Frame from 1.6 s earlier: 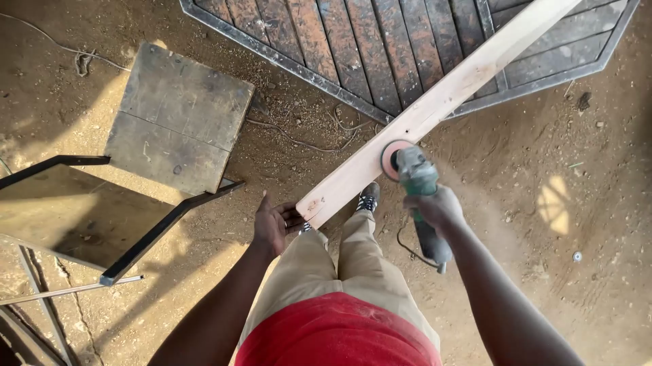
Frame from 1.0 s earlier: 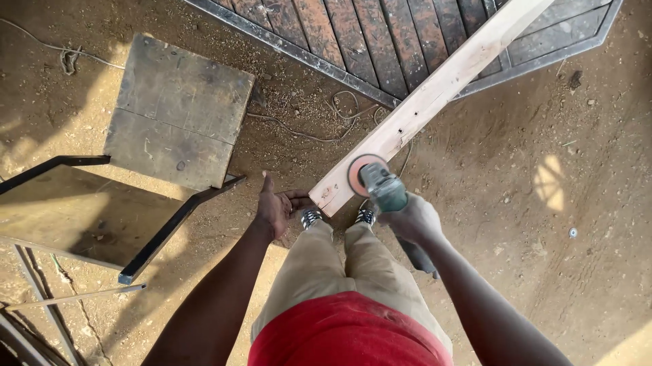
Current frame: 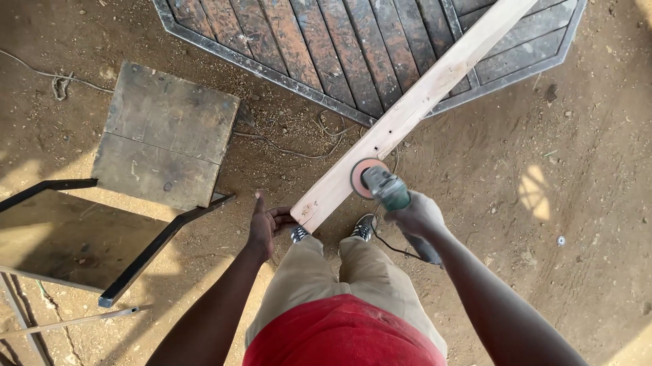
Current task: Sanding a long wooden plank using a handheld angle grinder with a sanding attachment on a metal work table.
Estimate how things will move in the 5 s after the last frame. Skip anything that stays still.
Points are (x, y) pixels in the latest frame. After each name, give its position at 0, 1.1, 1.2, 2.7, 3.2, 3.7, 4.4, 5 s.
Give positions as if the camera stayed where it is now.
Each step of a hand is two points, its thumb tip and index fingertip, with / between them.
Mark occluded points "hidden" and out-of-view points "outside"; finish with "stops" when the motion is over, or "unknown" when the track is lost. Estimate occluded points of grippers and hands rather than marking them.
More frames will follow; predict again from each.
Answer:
long pale wooden plank: (428, 91) (470, 53) (467, 53) (472, 45) (477, 40) (475, 42) stops
left hand: (256, 195)/(293, 210) (393, 154)/(373, 125) (398, 148)/(376, 117) (420, 125)/(391, 107) (421, 122)/(393, 103) (416, 119)/(394, 101) stops
right hand: (389, 223)/(397, 207) (452, 148)/(456, 140) (456, 139)/(461, 131) (562, 31)/(561, 29) (585, 35)/(595, 14) (582, 14)/(604, 3) (535, 35)/(546, 20) (532, 38)/(540, 24)

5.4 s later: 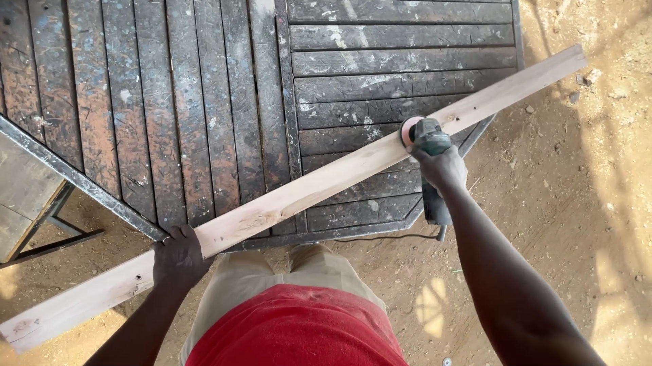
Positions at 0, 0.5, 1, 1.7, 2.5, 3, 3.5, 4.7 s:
left hand: (212, 259)/(185, 234) (209, 257)/(183, 235) (213, 260)/(178, 231) (214, 260)/(176, 231) (217, 261)/(178, 228) (214, 262)/(175, 229) (213, 254)/(178, 219) (208, 253)/(181, 227)
right hand: (412, 150)/(443, 153) (384, 184)/(411, 177) (338, 225)/(367, 204) (328, 237)/(357, 217) (370, 197)/(398, 185) (355, 203)/(381, 187) (410, 152)/(439, 160) (328, 230)/(356, 228)

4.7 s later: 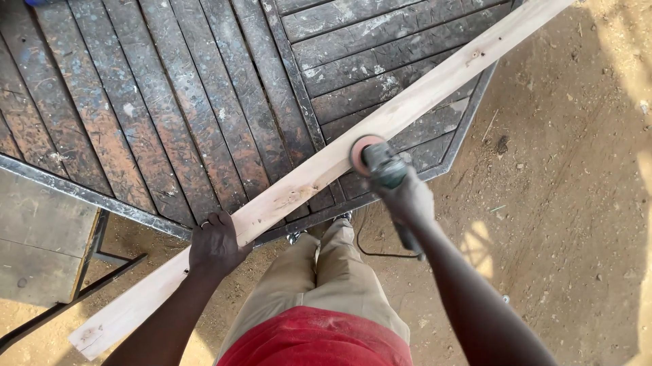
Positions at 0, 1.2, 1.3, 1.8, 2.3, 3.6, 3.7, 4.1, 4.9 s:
long pale wooden plank: (334, 160) (328, 168) (325, 166) (312, 187) (334, 173) (364, 150) (363, 152) (371, 138) (369, 140)
left hand: (256, 242)/(223, 222) (269, 241)/(239, 208) (270, 236)/(240, 208) (206, 298)/(177, 274) (338, 202)/(312, 159) (390, 154)/(360, 107) (391, 153)/(357, 111) (392, 150)/(361, 105) (389, 152)/(359, 117)
right hand: (373, 187)/(400, 179) (321, 244)/(343, 221) (343, 217)/(372, 197) (428, 200)/(442, 203) (405, 171)/(435, 165) (488, 61)/(513, 53) (461, 104)/(483, 87) (554, 1)/(566, 21) (551, 23)/(572, 34)

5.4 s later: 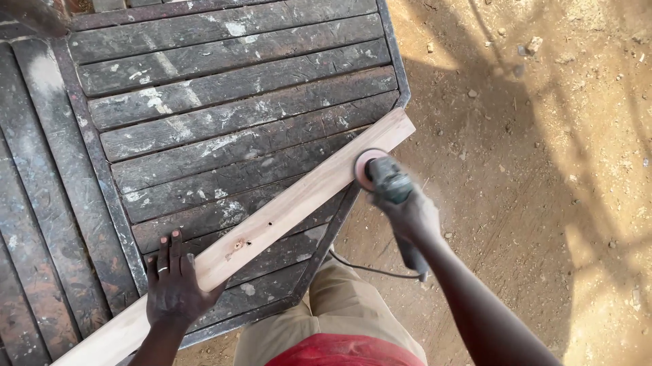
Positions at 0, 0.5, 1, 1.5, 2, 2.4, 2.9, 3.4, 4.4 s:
right hand: (366, 198)/(402, 189) (313, 260)/(342, 215) (353, 209)/(384, 194) (354, 199)/(381, 182) (350, 189)/(381, 175) (377, 172)/(402, 166) (371, 181)/(401, 182) (360, 209)/(389, 202) (289, 292)/(311, 248)

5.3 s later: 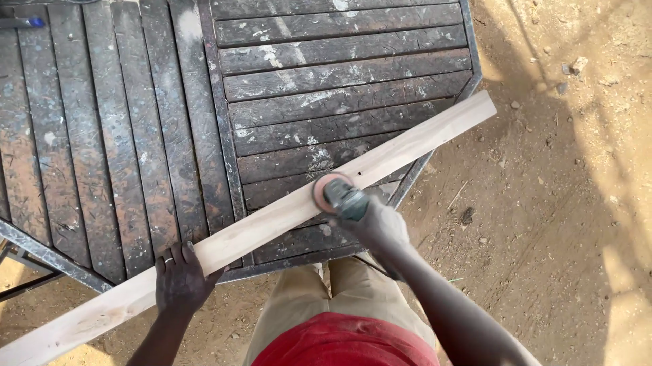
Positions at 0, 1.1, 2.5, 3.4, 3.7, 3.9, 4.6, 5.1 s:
long pale wooden plank: (244, 236) (240, 235) (248, 233) (247, 235) (247, 236) (247, 236) (208, 254) (211, 253)
left hand: (224, 268)/(185, 247) (227, 270)/(182, 243) (223, 271)/(177, 255) (224, 273)/(177, 256) (224, 273)/(177, 254) (227, 273)/(181, 256) (157, 307)/(107, 277) (131, 317)/(91, 293)
right hand: (329, 221)/(368, 211) (361, 219)/(392, 209) (487, 167)/(509, 175) (427, 152)/(445, 159) (349, 214)/(378, 197) (387, 179)/(417, 174) (200, 297)/(242, 269) (342, 195)/(379, 204)

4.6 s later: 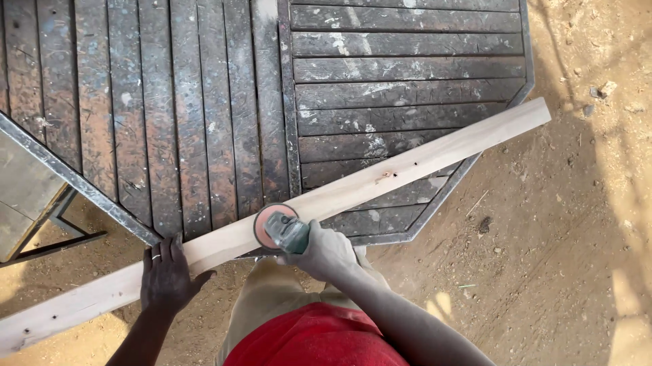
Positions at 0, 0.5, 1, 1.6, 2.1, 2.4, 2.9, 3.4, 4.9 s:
long pale wooden plank: (265, 226) (265, 227) (260, 229) (265, 224) (261, 227) (251, 234) (265, 229) (249, 237) (161, 275)
left hand: (216, 271)/(175, 236) (187, 279)/(154, 251) (183, 284)/(155, 251) (181, 286)/(152, 254) (182, 290)/(156, 255) (139, 305)/(115, 268) (37, 348)/(2, 324) (38, 347)/outside outside
right hand: (277, 260)/(311, 239) (410, 180)/(440, 194) (284, 270)/(322, 252) (274, 288)/(305, 253) (295, 269)/(329, 262) (242, 282)/(281, 276) (92, 347)/(152, 315) (251, 243)/(299, 245) (57, 360)/(103, 355)

